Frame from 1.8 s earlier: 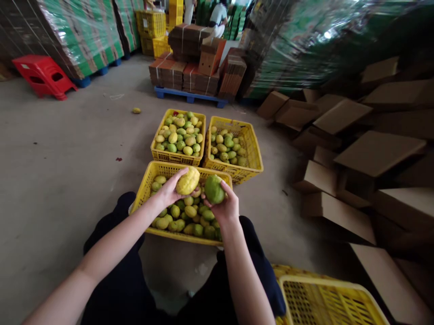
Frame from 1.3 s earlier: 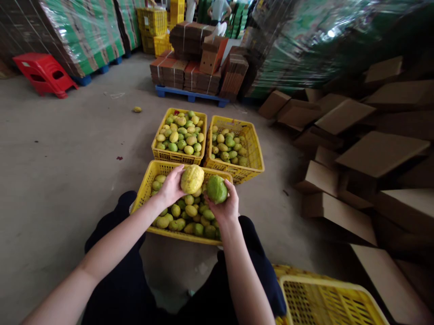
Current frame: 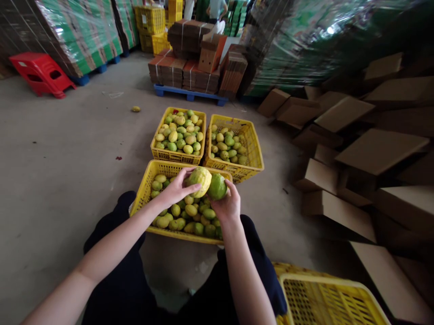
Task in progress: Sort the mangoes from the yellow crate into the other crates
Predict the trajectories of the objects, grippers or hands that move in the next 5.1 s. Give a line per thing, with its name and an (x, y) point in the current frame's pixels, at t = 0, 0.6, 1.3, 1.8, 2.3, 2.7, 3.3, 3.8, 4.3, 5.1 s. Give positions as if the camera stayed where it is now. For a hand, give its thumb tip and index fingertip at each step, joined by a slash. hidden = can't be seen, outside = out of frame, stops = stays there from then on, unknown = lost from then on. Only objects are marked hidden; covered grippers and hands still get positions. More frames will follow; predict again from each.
ridged yellow-green mango: (199, 181) (189, 183) (181, 178) (180, 181) (174, 191) (182, 185) (184, 185) (183, 184) (185, 179) (178, 189)
green mango: (218, 187) (208, 189) (209, 194) (207, 192) (204, 212) (210, 207) (206, 199) (214, 195) (208, 187) (214, 199)
left hand: (203, 187)/(198, 170) (191, 170)/(193, 173) (175, 165)/(187, 163) (175, 174)/(187, 166) (169, 188)/(181, 185) (177, 180)/(188, 178) (178, 176)/(192, 182) (179, 186)/(175, 163) (179, 183)/(179, 161) (170, 172)/(188, 174)
right hand: (223, 178)/(217, 176) (215, 178)/(211, 181) (214, 177)/(207, 179) (216, 179)/(206, 181) (205, 201)/(201, 204) (215, 193)/(211, 199) (202, 199)/(206, 193) (208, 198)/(219, 187) (204, 203)/(217, 187) (222, 190)/(204, 187)

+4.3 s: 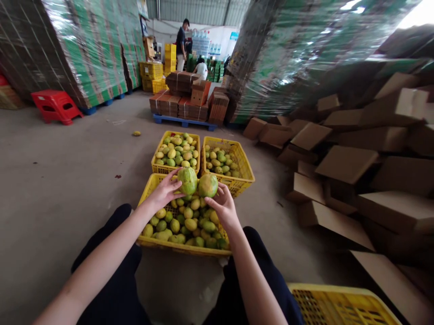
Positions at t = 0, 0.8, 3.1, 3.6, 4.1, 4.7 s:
ridged yellow-green mango: (187, 181) (181, 191) (182, 195) (182, 193) (172, 190) (180, 198)
green mango: (207, 185) (214, 195) hidden hidden hidden hidden
left hand: (183, 183)/(181, 167) (174, 177)/(189, 176) (176, 184)/(181, 185) (176, 182)/(182, 184) (167, 179)/(173, 181) (176, 188)/(181, 191)
right hand: (205, 198)/(215, 185) (219, 187)/(204, 186) (179, 134)/(181, 134) (197, 169)/(198, 168) (195, 178)/(195, 179) (202, 187)/(202, 190)

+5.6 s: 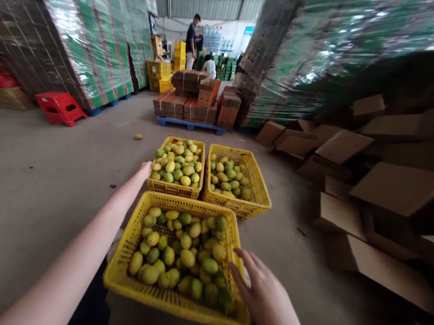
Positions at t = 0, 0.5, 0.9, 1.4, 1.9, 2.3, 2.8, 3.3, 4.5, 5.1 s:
ridged yellow-green mango: (168, 166) (168, 150) hidden hidden hidden hidden hidden hidden hidden hidden
pale yellow-green mango: hidden hidden hidden hidden hidden (183, 256) (200, 265) (207, 260) (190, 248) (205, 243)

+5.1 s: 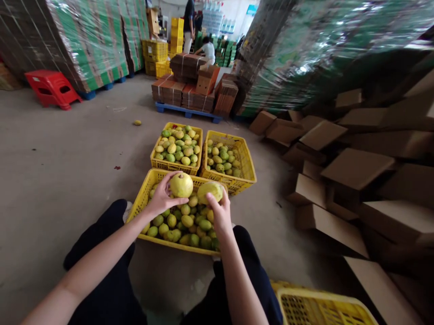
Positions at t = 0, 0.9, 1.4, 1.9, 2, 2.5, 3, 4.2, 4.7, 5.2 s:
pale yellow-green mango: (210, 192) (203, 197) (201, 198) (200, 200) (201, 200) (200, 200) (199, 198) (204, 197) (203, 198) (196, 190)
yellow mango with dark spot: (181, 185) (181, 193) (177, 200) (176, 199) (176, 199) (176, 198) (175, 194) (174, 189) (170, 188) (181, 204)
left hand: (189, 200)/(182, 174) (175, 196)/(188, 188) (180, 210)/(184, 202) (177, 210)/(179, 198) (178, 211)/(179, 198) (180, 210)/(179, 196) (178, 201)/(178, 187) (168, 173)/(178, 177) (167, 180)/(176, 173) (179, 187)/(182, 191)
right hand: (206, 191)/(209, 186) (196, 201)/(208, 192) (194, 207)/(209, 203) (189, 209)/(200, 203) (189, 209)/(199, 203) (188, 211)/(212, 202) (191, 206)/(210, 192) (213, 191)/(205, 192) (215, 190)/(200, 192) unknown

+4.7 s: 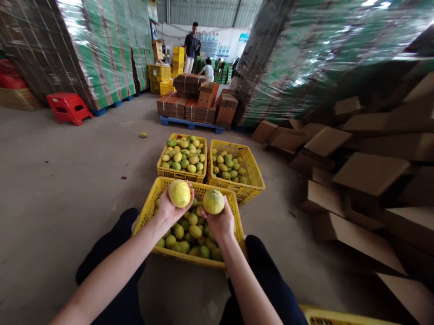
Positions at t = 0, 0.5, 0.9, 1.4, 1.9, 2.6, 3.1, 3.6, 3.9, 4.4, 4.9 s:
pale yellow-green mango: (213, 201) (205, 194) (199, 189) (199, 184) (197, 184) (195, 187) (196, 185) (198, 190) (198, 189) (196, 186) (193, 185)
yellow mango with dark spot: (179, 193) (191, 208) (194, 210) (194, 205) (216, 200) (209, 204) (214, 201) (222, 197) (224, 198) (220, 196) (215, 196)
left hand: (176, 185)/(185, 178) (188, 191)/(192, 195) (191, 194)/(196, 198) (190, 188)/(196, 189) (192, 190)/(189, 199) (197, 192)/(180, 202) (199, 195)/(193, 176) (202, 206)/(193, 181) (202, 205)/(193, 179) (188, 188)/(190, 186) (178, 181)/(194, 191)

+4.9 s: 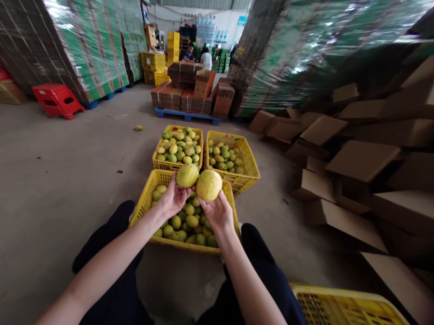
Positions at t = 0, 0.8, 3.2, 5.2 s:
pale yellow-green mango: (187, 176) (193, 186) hidden hidden
yellow mango with dark spot: (209, 185) (228, 188) hidden hidden
left hand: (173, 172)/(189, 181) (186, 183)/(196, 193) (160, 226)/(157, 233) (159, 248)/(156, 234)
right hand: (218, 189)/(209, 185) (243, 180)/(228, 175) unknown

